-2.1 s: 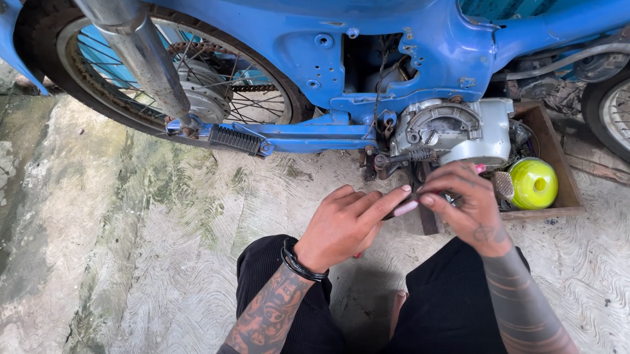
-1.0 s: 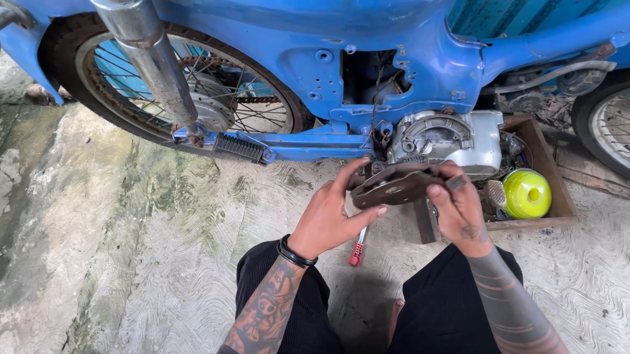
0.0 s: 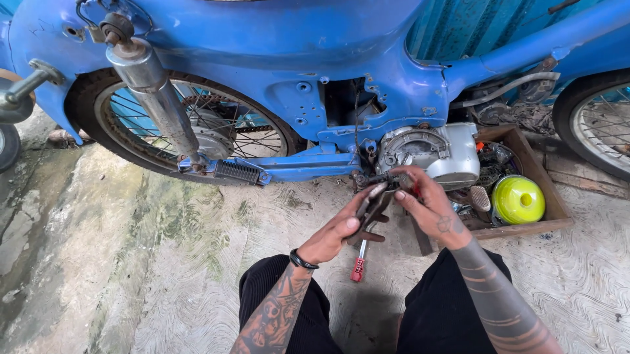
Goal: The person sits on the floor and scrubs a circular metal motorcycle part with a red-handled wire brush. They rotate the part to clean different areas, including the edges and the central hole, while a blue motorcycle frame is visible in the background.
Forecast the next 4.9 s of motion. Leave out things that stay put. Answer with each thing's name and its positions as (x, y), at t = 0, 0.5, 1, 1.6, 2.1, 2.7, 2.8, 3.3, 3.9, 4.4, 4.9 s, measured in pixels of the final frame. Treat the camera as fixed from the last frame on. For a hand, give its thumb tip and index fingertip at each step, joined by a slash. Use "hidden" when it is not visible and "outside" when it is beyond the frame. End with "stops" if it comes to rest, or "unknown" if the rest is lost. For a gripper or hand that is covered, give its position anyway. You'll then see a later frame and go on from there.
round dark metal motorcycle part: (372, 208) (366, 209) (372, 224) (371, 223) (367, 226) (372, 228) (373, 226) (373, 226) (372, 224) (369, 221) (365, 220)
pink-red toothbrush: hidden hidden (416, 201) (422, 195) (412, 193) (429, 191) (434, 186) (428, 197) (428, 195) (424, 194) (422, 189)
left hand: (359, 222)/(381, 187) (365, 241)/(368, 181) (361, 259)/(377, 196) (355, 248)/(379, 199) (344, 244)/(385, 205) (346, 251)/(386, 208) (348, 254)/(385, 209) (354, 250)/(380, 203) (360, 249)/(377, 200) (363, 246)/(371, 198) (360, 242)/(367, 198)
right hand: (396, 195)/(391, 171) (433, 183)/(407, 191) (417, 193)/(410, 174) (412, 202)/(406, 181) (416, 185)/(412, 175) (421, 195)/(418, 178) (424, 191)/(424, 173) (414, 208)/(419, 187) (416, 197)/(415, 185) (409, 198)/(409, 186) (405, 188)/(405, 179)

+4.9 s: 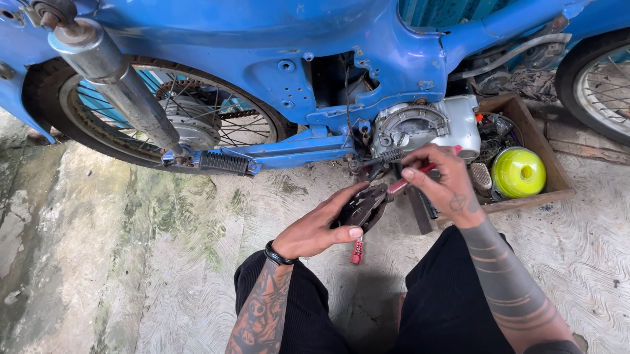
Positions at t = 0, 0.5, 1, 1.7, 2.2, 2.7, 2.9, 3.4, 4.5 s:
pink-red toothbrush: (421, 171) (405, 184) (408, 191) (406, 193) (395, 209) (401, 195) (395, 207) (399, 199) (395, 207)
left hand: (358, 233)/(363, 184) (361, 234)/(364, 184) (363, 231)/(364, 183) (368, 228)/(362, 184) (368, 229)/(364, 186) (368, 227)/(360, 187) (368, 224)/(362, 190) (371, 226)/(363, 198) (367, 223)/(366, 198)
right hand: (403, 171)/(404, 161) (406, 171)/(409, 172) (411, 177)/(414, 178) (405, 184)/(415, 181) (396, 201)/(405, 196) (403, 186)/(413, 183) (396, 198)/(407, 192) (397, 190)/(407, 184) (395, 197)/(401, 193)

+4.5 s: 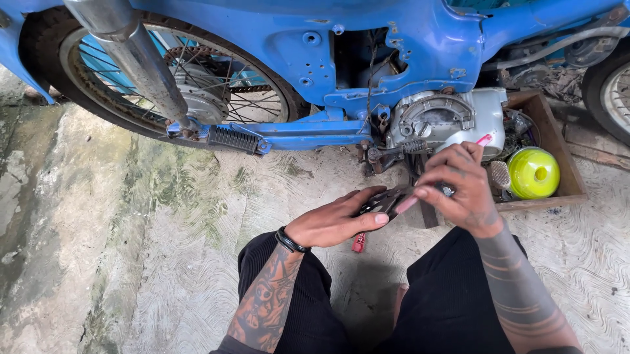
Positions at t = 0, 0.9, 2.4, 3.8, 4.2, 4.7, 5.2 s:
round dark metal motorcycle part: (383, 204) (388, 214) (386, 216) (386, 210) (381, 198) stops
pink-red toothbrush: (411, 202) (418, 199) (420, 193) (413, 202) (409, 204) (413, 186) (410, 189)
left hand: (385, 216)/(380, 189) (387, 218)/(387, 202) (385, 214)/(387, 203) (386, 219)/(382, 193) (391, 220)/(374, 178) stops
right hand: (412, 191)/(418, 187) (421, 189)/(429, 184) (424, 183)/(433, 180) (416, 190)/(424, 189) (409, 191)/(419, 190) (416, 176)/(428, 176) (413, 180)/(425, 178)

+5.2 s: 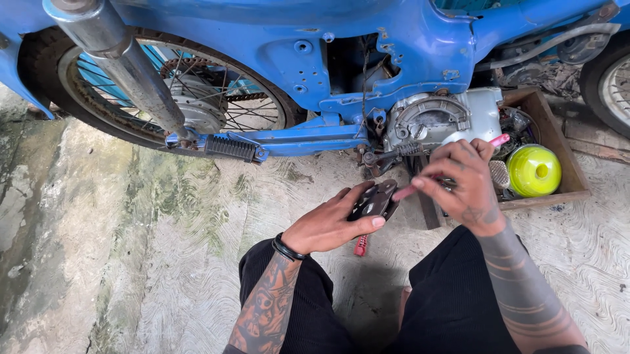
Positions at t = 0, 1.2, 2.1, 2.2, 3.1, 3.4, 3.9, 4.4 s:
round dark metal motorcycle part: (374, 202) (381, 214) (382, 226) (383, 221) (381, 218) (380, 218) (378, 216) (378, 212)
pink-red toothbrush: (408, 191) (405, 202) (408, 211) (412, 197) (410, 201) (407, 203) (415, 190) (413, 187)
left hand: (383, 220)/(369, 185) (373, 215)/(377, 207) (372, 220)/(381, 218) (371, 218)/(380, 218) (377, 217)/(380, 211) (376, 218)/(380, 211) (368, 218)/(378, 205) (366, 217)/(376, 201)
right hand: (410, 182)/(422, 179) (410, 195)/(420, 187) (411, 206)/(419, 195) (418, 194)/(428, 181) (414, 193)/(422, 187) (411, 196)/(421, 188) (421, 180)/(428, 179) (419, 174)/(426, 174)

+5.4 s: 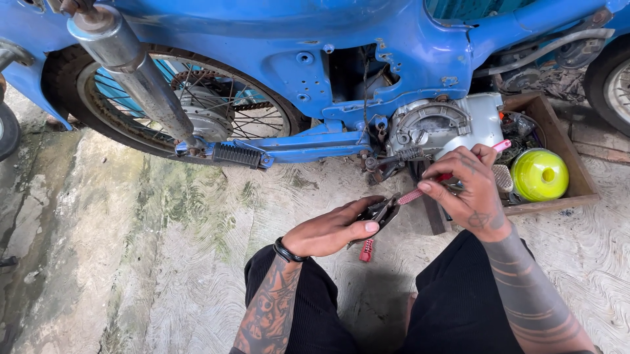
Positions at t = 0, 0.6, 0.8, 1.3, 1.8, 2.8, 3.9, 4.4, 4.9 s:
round dark metal motorcycle part: (378, 213) (380, 214) (378, 213) (378, 213) (377, 212) (372, 191) (320, 168) (331, 170) (325, 166)
pink-red toothbrush: (413, 195) (410, 199) (411, 193) (406, 208) (407, 200) hidden (367, 187) (370, 190) (375, 192)
left hand: (375, 224)/(378, 198) (378, 224)/(379, 199) (376, 222)/(376, 197) (381, 229)/(374, 199) (381, 222)/(373, 199) (377, 212)/(371, 160) (346, 193)/(278, 144) (352, 189)/(294, 149) (336, 184)/(291, 145)
right hand: (417, 183)/(424, 175) (413, 188)/(418, 181) (416, 182)/(424, 176) (406, 195)/(415, 192) (408, 190)/(416, 186) (432, 150)/(409, 162) (373, 194)/(366, 190) (372, 192)/(371, 186) (384, 197)/(379, 191)

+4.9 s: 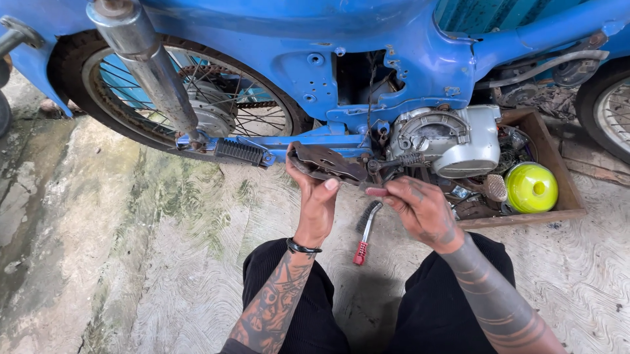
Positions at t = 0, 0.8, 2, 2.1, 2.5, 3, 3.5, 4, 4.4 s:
pink-red toothbrush: (377, 192) (373, 193) (372, 190) (369, 199) (370, 195) (376, 183) (373, 195) (376, 184) (376, 179)
left hand: (340, 181)/(296, 142) (336, 187)/(286, 144) (310, 190)/(309, 150) (312, 190)/(311, 146) (306, 183)/(317, 144) (296, 175)/(322, 144) (312, 181)/(323, 149) (308, 172)/(332, 148) (299, 165)/(330, 141)
right hand: (385, 197)/(380, 191) (379, 195)/(377, 188) (388, 192)/(376, 188) (380, 203)/(371, 196) (383, 199)/(371, 189) (388, 189)/(379, 181) (383, 197)/(372, 189) (388, 189)/(378, 178) (388, 185)/(379, 172)

